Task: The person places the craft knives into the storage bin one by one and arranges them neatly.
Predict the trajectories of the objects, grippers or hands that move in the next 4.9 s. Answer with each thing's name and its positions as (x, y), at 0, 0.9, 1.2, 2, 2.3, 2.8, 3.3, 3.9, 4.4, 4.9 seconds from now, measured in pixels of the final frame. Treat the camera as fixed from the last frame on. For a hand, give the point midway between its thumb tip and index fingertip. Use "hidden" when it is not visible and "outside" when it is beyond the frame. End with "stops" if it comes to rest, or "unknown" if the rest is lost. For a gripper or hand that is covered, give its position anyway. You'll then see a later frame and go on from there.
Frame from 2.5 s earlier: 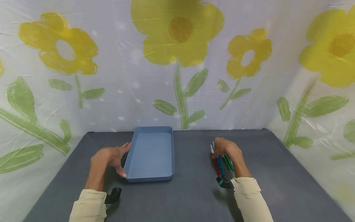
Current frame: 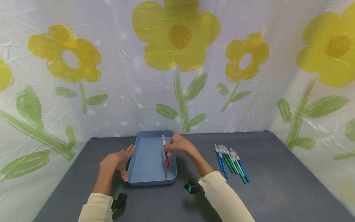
red craft knife with white cap: (166, 152) (133, 170) stops
blue craft knife with white cap: (219, 158) (219, 158) (219, 158) (219, 158) (219, 158) (219, 158) (219, 158) (218, 158) (216, 156) (194, 153)
right hand: (167, 152) (134, 165) (134, 165) (146, 155) (168, 145) (205, 147) (214, 151) (214, 153) (214, 152) (193, 151)

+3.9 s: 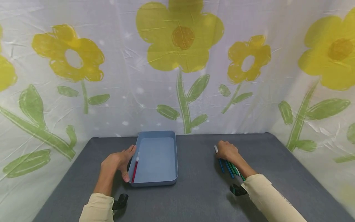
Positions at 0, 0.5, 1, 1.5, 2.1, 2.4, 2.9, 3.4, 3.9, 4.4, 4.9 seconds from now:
blue craft knife with white cap: (220, 159) (217, 157) (196, 154) (172, 158) (147, 167) (140, 169) stops
right hand: (216, 154) (215, 153) (195, 152) (171, 156) (145, 163) (139, 164) (138, 166) (137, 166) (139, 161) (154, 150) (177, 146)

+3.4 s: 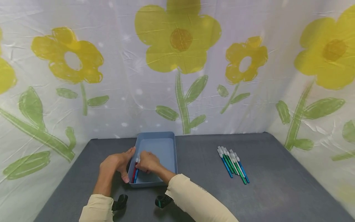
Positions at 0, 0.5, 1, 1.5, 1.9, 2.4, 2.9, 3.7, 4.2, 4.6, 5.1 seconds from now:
blue craft knife with white cap: (225, 163) (225, 163) (225, 163) (225, 163) (225, 163) (225, 163) (225, 163) (223, 164) (224, 163) (220, 161) (202, 155)
right hand: (136, 167) (138, 161) (153, 150) (176, 146) (195, 147) (212, 151) (220, 159) (220, 161) (221, 161) (218, 158) (202, 154)

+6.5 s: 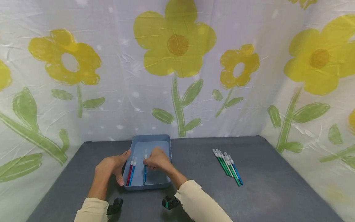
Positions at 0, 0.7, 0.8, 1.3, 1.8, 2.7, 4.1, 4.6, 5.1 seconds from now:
blue craft knife with white cap: (145, 168) (135, 171) stops
green craft knife with white cap: (221, 162) (221, 162) (221, 162) (221, 162) (221, 162) (221, 162) (221, 162) (218, 162) (213, 157)
right hand: (145, 165) (135, 169) (135, 169) (134, 170) (139, 165) (174, 155) (217, 162) (217, 162) (212, 158)

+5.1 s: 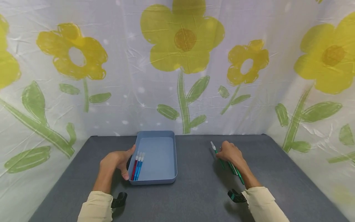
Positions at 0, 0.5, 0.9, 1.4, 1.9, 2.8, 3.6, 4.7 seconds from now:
green craft knife with white cap: (218, 155) (204, 152) (182, 151) (157, 159) (148, 166) (142, 167) stops
right hand: (217, 155) (203, 152) (183, 153) (157, 159) (146, 164) (142, 167) (150, 158) (220, 154)

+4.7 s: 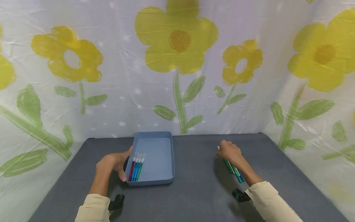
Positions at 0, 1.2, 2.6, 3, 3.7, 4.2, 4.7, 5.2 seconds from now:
green craft knife with white cap: (225, 160) (225, 160) (188, 154) (164, 156) (148, 167) (143, 167) stops
right hand: (217, 153) (222, 157) (187, 154) (165, 156) (147, 166) (141, 169) (139, 169) (149, 158)

